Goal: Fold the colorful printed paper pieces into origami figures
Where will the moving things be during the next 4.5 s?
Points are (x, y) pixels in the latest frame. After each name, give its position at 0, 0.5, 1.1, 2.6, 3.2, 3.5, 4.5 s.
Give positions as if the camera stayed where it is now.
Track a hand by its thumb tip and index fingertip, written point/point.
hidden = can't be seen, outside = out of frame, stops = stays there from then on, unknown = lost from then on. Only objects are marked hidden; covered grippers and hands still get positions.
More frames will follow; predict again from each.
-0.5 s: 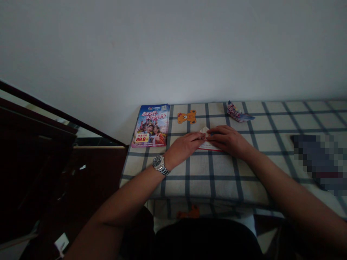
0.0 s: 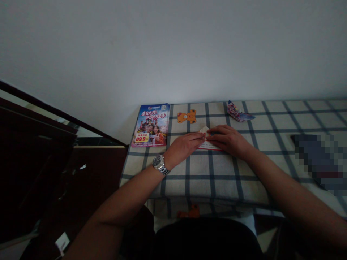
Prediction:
right hand: (211, 142)/(207, 141) (212, 142)/(207, 141) (213, 142)/(207, 140) (213, 141)/(208, 140) (215, 139)/(208, 137) (215, 139)/(208, 136) (212, 133)/(207, 132)

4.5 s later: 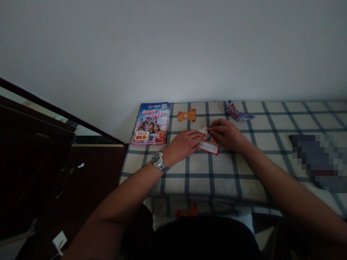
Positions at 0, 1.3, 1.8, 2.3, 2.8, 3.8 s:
partly folded colorful printed paper: (206, 141) (206, 141) (200, 137) stops
left hand: (201, 146)/(205, 143) (201, 146)/(206, 143) (197, 141)/(202, 137) (195, 143)/(199, 138) (196, 144)/(199, 140) (200, 147)/(204, 137)
right hand: (211, 133)/(206, 132) (213, 137)/(207, 133) (213, 140)/(210, 138) (211, 144)/(205, 138) stops

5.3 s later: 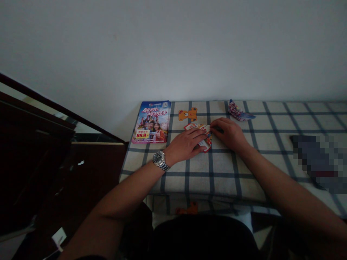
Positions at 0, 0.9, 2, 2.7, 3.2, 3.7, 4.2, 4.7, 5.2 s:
partly folded colorful printed paper: (200, 136) (200, 135) (200, 135) (200, 136) (201, 135) (201, 135) (201, 135) (199, 133) (200, 125)
right hand: (212, 129)/(210, 129) (212, 135)/(211, 133) (213, 135)/(213, 135) (212, 149)/(210, 139) (218, 133)/(210, 129) (218, 132)/(210, 128) (218, 131)/(211, 128) (216, 136)/(210, 133) (213, 142)/(208, 138)

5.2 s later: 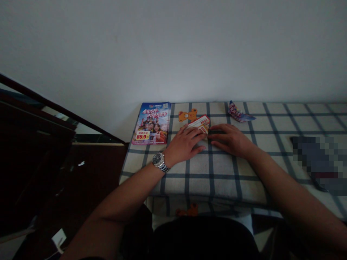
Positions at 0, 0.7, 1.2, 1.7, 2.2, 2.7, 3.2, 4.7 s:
partly folded colorful printed paper: (200, 126) (204, 133) (204, 136) stops
left hand: (204, 148)/(208, 136) (207, 155)/(212, 145) (206, 155)/(210, 146) (206, 153)/(209, 146) (206, 152)/(209, 146) (200, 140)/(200, 126) (200, 140)/(200, 126) (202, 141)/(201, 137)
right hand: (213, 143)/(209, 139) (214, 136)/(211, 132) (212, 138)/(209, 136) (212, 139)/(209, 134) (212, 138)/(209, 131) (209, 138)/(208, 129) (210, 138)/(210, 125) (210, 142)/(206, 137)

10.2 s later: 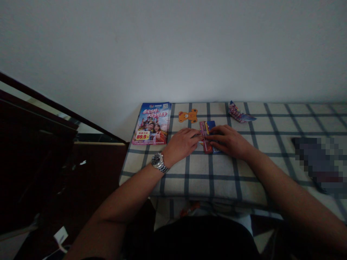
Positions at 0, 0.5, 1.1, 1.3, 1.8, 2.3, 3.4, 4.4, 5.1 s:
right hand: (212, 143)/(205, 139) (212, 143)/(206, 139) (213, 143)/(207, 139) (213, 143)/(207, 139) (212, 143)/(206, 139) (213, 143)/(206, 139) (214, 141)/(209, 140) (210, 135)/(210, 135) (211, 138)/(209, 136)

